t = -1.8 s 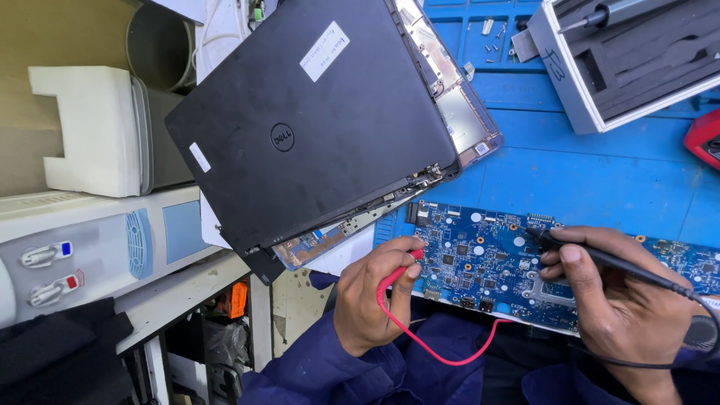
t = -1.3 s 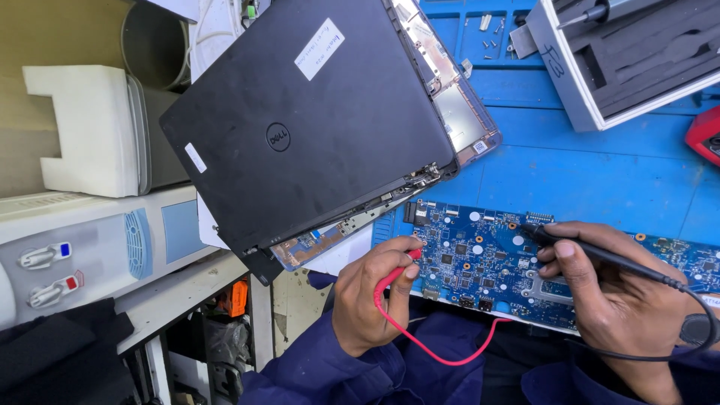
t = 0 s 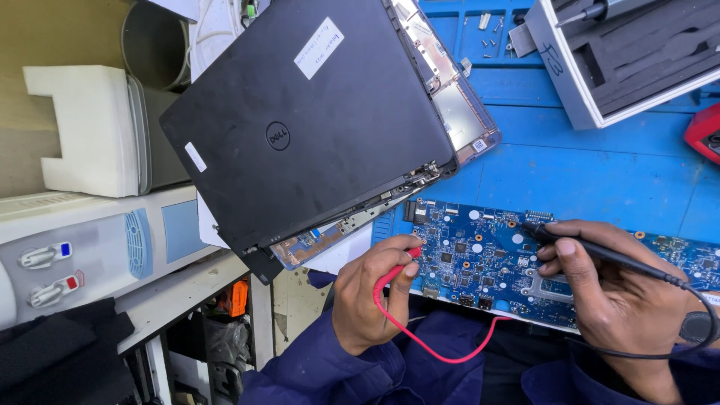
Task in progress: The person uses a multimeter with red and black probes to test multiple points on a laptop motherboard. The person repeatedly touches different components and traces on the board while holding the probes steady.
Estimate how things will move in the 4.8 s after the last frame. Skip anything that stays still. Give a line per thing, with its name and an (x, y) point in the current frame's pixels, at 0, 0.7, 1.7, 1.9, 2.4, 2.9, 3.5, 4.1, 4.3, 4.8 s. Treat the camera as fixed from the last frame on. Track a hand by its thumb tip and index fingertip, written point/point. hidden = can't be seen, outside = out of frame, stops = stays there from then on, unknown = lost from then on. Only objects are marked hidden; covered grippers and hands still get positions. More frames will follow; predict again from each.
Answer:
black multimeter probe: (596, 250) (597, 250) (594, 250) (594, 250) (598, 250) (597, 251) (598, 252) (601, 252) (601, 251) (613, 260)

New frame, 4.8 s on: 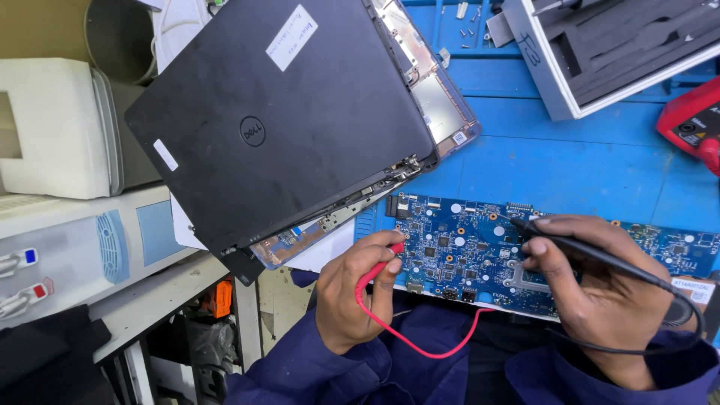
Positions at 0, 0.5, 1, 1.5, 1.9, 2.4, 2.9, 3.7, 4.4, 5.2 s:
black multimeter probe: (587, 251) (542, 269) (537, 279) (514, 308) (510, 304) (510, 302) (512, 302) (508, 307) (507, 303) (549, 269)
left hand: (394, 263)/(389, 253) (391, 261)/(385, 252) (390, 267)/(384, 262) (393, 263)/(385, 257) (394, 262)/(385, 257) (396, 261)/(386, 256) (398, 261)/(386, 255) (399, 253)/(396, 260) (396, 250)/(397, 260) (393, 248)/(393, 258)
right hand: (540, 238)/(543, 220) (503, 248)/(518, 238) (496, 259)/(510, 250) (475, 287)/(480, 280) (467, 285)/(474, 276) (470, 282)/(475, 276) (471, 281)/(477, 275) (469, 288)/(468, 286) (466, 284)/(465, 282) (509, 241)/(521, 237)

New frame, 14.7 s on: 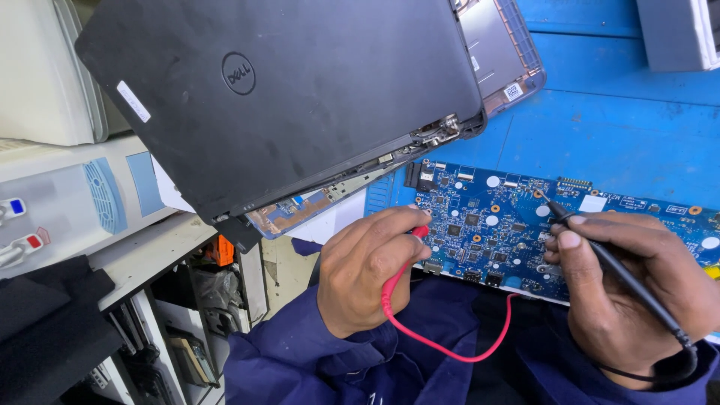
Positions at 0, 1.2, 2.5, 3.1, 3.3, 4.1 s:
black multimeter probe: (612, 262) (593, 277) (581, 279) (583, 280) (584, 277) (604, 292)
right hand: (568, 227)/(583, 222) (541, 238)/(552, 238) (523, 244)/(531, 241) (526, 244)/(532, 238) (529, 242)/(537, 238) (567, 266)/(567, 245)

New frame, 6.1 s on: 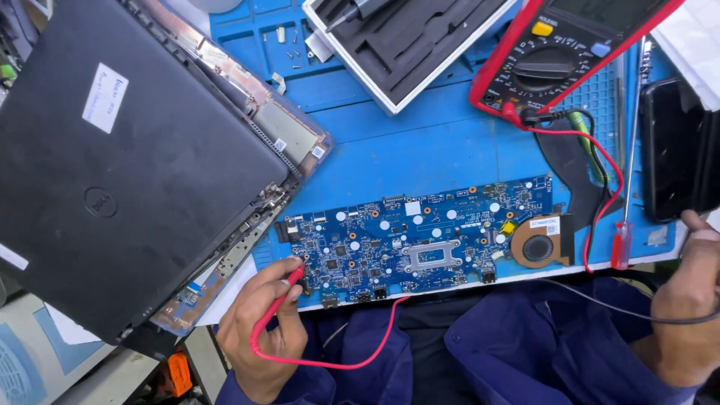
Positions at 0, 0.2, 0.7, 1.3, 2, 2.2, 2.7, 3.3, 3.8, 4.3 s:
black multimeter probe: hidden hidden (717, 256) (570, 284) (440, 236) (445, 223) (428, 228) (418, 230) stops
left hand: (296, 287)/(284, 285) (295, 287)/(282, 285) (293, 289)/(283, 285) (296, 289)/(284, 286) (287, 282)/(281, 285) (283, 280)/(279, 284) (290, 275)/(276, 288) stops
right hand: (710, 234)/(688, 219) (712, 229)/(686, 218) (707, 217)/(697, 217) (538, 273)/(531, 254) (401, 234)/(399, 208) (412, 221)/(411, 206) (388, 215)/(400, 205) (381, 221)/(395, 206) stops

